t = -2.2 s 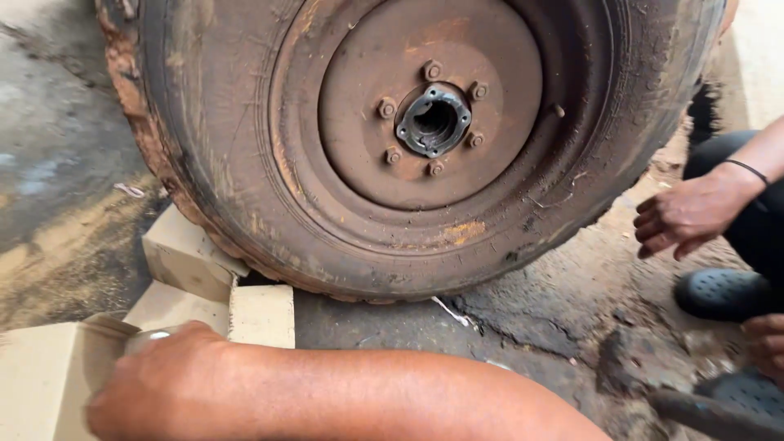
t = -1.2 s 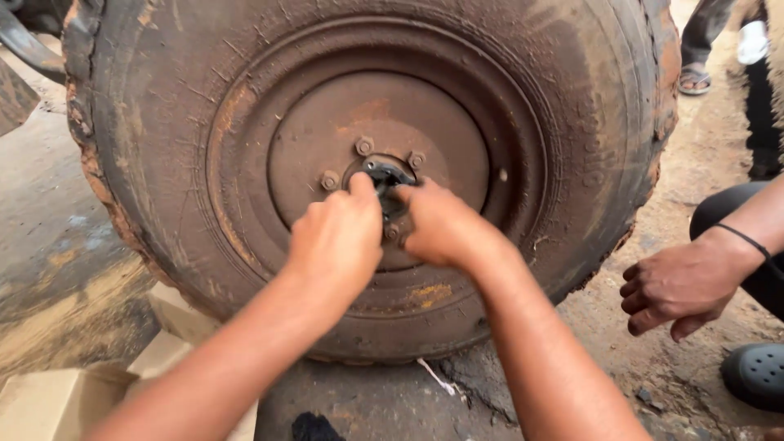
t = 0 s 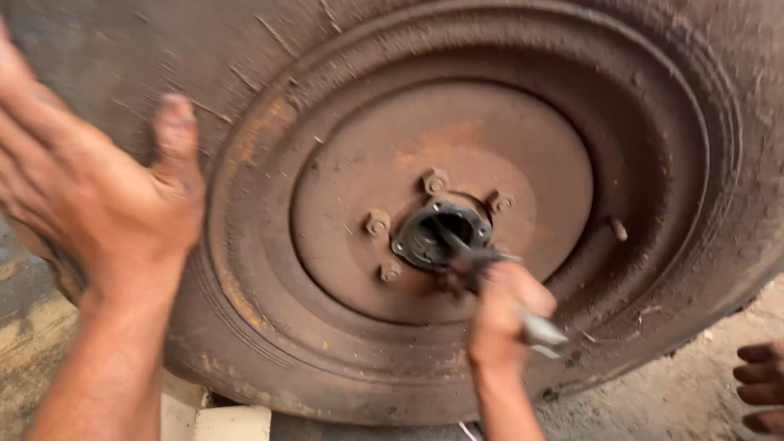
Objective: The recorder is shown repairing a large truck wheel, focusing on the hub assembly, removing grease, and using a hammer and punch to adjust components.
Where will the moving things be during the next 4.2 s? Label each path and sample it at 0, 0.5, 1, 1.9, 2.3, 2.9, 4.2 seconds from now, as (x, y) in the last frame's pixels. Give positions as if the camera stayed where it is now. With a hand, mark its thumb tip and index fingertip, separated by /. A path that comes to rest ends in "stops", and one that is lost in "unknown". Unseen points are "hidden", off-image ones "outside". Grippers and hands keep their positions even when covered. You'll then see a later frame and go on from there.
steel socket extension bar: (496, 292) (461, 392) (447, 411) outside stops
left hand: (170, 135)/outside (163, 147)/(92, 134) (175, 104)/outside (102, 104)/outside (118, 119)/outside (143, 148)/(60, 117) (124, 145)/outside
right hand: (494, 258)/(467, 274) (765, 409)/(753, 400) (557, 378)/(550, 359) (416, 282)/(426, 284) (402, 286)/(425, 293) (390, 270)/(402, 248) (431, 223)/(427, 247)

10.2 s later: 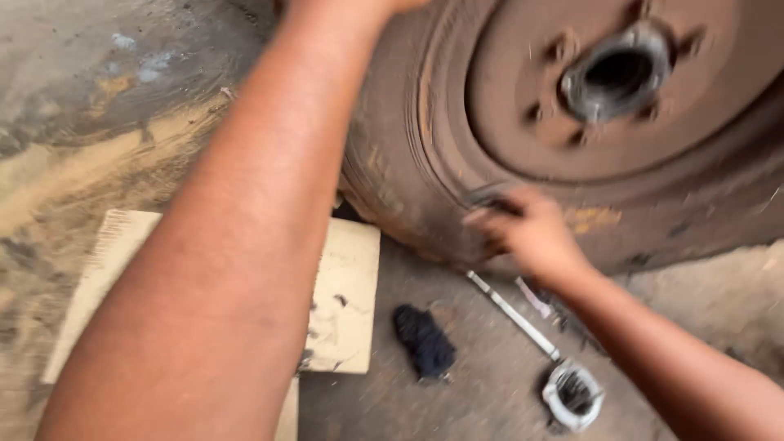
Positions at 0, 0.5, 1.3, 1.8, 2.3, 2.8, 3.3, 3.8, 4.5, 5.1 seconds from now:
right hand: (478, 219)/(474, 209) (297, 382)/(296, 368) (549, 234)/(569, 218) (572, 167)/(595, 136) (578, 151)/(575, 115) (595, 164)/(599, 138) (569, 125)/(569, 114) (497, 272)/(476, 267) (319, 405)/(326, 390) (388, 357)/(399, 353)

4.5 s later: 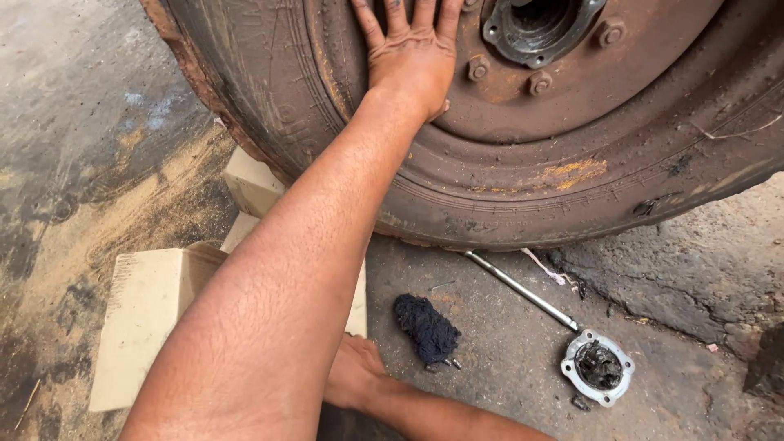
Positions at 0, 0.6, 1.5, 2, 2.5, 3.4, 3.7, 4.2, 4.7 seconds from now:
left hand: (433, 100)/outside (410, 88)/outside (403, 70)/outside (413, 87)/outside (415, 101)/outside (414, 88)/outside (431, 112)/outside (427, 111)/outside (425, 106)/outside
right hand: (301, 372)/(313, 358) (357, 324)/(372, 319) (502, 100)/(511, 79) (470, 82)/(497, 40) (496, 15)/(511, 31) (484, 31)/(499, 36) (493, 18)/(500, 29) (520, 11)/(526, 32) (487, 77)/(534, 50)

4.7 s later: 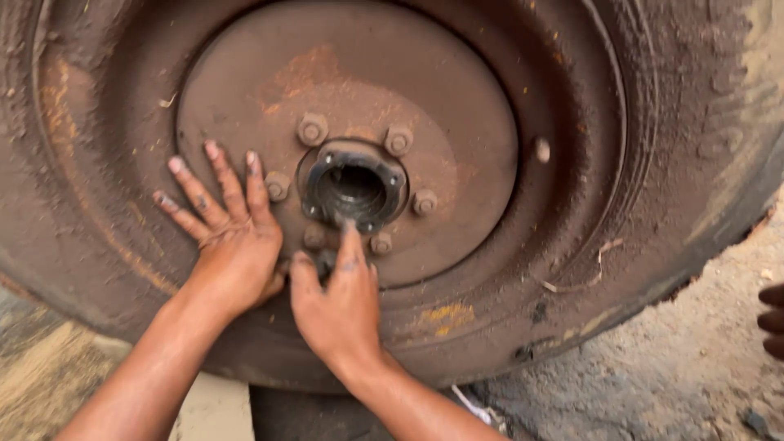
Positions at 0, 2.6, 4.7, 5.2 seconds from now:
steel socket extension bar: (405, 440) (405, 440) outside outside
left hand: (281, 256)/(243, 161) (218, 390)/(230, 356) outside unknown
right hand: (302, 250)/(349, 216) outside outside outside

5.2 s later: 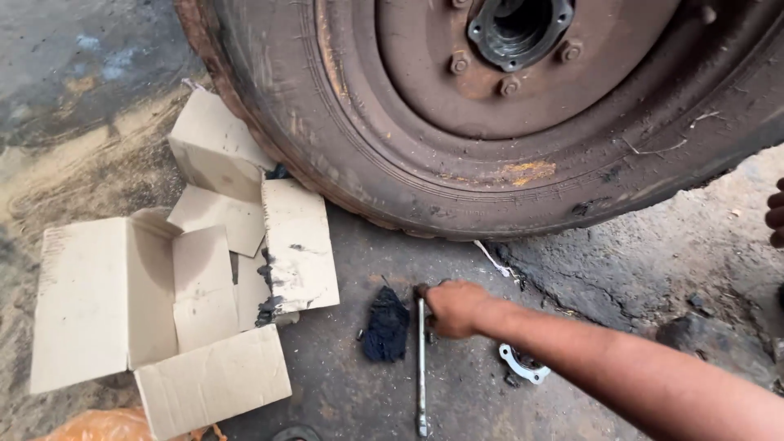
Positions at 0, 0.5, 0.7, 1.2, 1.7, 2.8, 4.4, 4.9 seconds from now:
steel socket extension bar: (421, 364) (425, 362) (425, 362) (425, 362) (437, 355) (555, 49) hidden hidden
steel-headed hammer: hidden hidden hidden (542, 183) (678, 184) outside hidden hidden
right hand: (430, 325)/(423, 296) (423, 352)/(420, 335) (337, 389)/(322, 369) (526, 191)/(486, 201) (669, 107)/(648, 131) (731, 162)/(725, 155) (781, 258)/(739, 236) unknown

